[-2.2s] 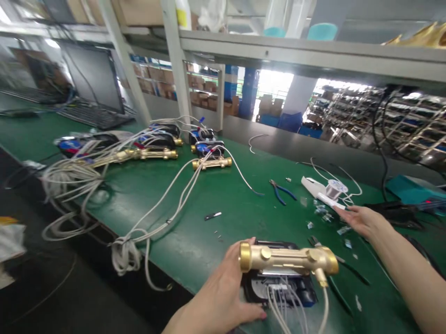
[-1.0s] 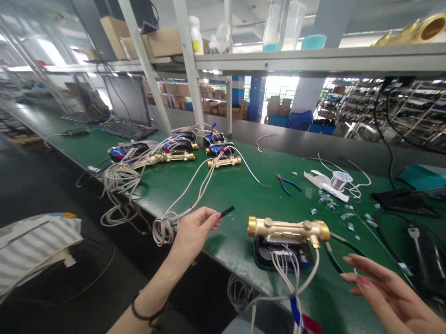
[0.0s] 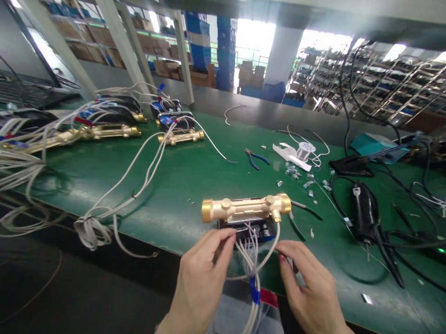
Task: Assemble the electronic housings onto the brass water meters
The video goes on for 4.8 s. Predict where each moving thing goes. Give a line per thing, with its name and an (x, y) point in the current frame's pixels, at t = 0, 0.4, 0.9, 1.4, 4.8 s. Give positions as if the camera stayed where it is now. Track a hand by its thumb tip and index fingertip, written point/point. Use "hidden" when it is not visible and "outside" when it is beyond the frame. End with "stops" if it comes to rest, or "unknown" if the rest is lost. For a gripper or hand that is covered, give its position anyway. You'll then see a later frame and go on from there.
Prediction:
left hand: (231, 240)/(237, 236) (237, 237)/(244, 231) (230, 251)/(237, 230) (226, 259)/(238, 236) (223, 270)/(216, 270)
right hand: (285, 260)/(274, 253) (265, 256)/(255, 232) (263, 259)/(252, 233) (261, 261)/(254, 231) unknown

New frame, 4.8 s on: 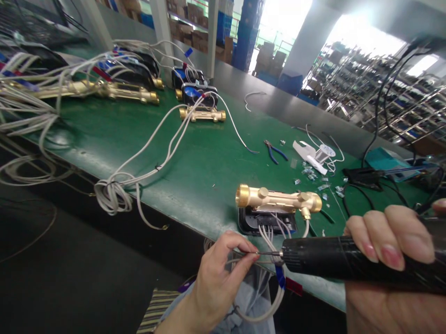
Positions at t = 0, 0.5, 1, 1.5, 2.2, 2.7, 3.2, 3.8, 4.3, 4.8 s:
brass water meter with open black housing: (275, 207) (275, 207) (275, 207) (275, 207) (275, 207) (288, 202) (271, 204) stops
black electric screwdriver: hidden hidden (370, 253) (373, 244) (370, 219) (373, 207) (362, 199) (345, 196) (361, 189) (381, 253)
left hand: (252, 254)/(251, 254) (253, 251)/(252, 252) (254, 253)/(258, 257) (256, 240)/(268, 239) (248, 226)/(257, 221) (273, 201)/(276, 198) (250, 267)/(268, 232) (255, 260)/(269, 228) (253, 261)/(268, 239) (212, 187)/(214, 187)

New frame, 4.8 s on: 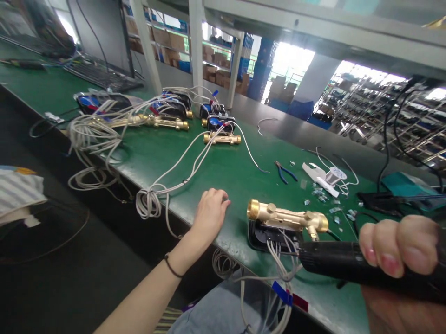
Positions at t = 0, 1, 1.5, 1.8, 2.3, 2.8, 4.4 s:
black electric screwdriver: (373, 264) (398, 259) (392, 255) (390, 252) (384, 251) (387, 255) (370, 216)
left hand: (227, 200)/(229, 201) (261, 243)/(262, 249) (259, 243)/(262, 251) (259, 242)/(261, 250) (265, 247)/(267, 251) (262, 246)/(263, 251) (268, 235)/(279, 227)
right hand: outside (434, 256)/outside (414, 243)/(427, 216) (408, 242)/(422, 215) (405, 242)/(417, 215) (409, 250)/(424, 221) (331, 205)/(342, 189)

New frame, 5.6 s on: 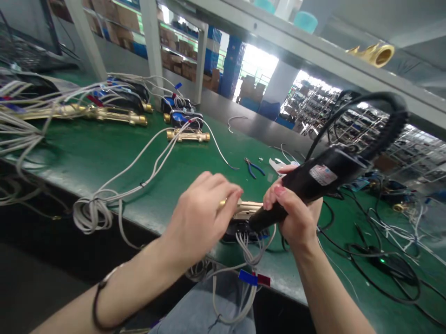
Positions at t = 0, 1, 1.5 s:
black electric screwdriver: (307, 186) (360, 233) (345, 247)
left hand: (241, 199)/(242, 202) (222, 246)/(240, 232) (212, 255)/(234, 237)
right hand: (279, 189)/(284, 174) (345, 213)/(347, 218) (317, 208)/(320, 205)

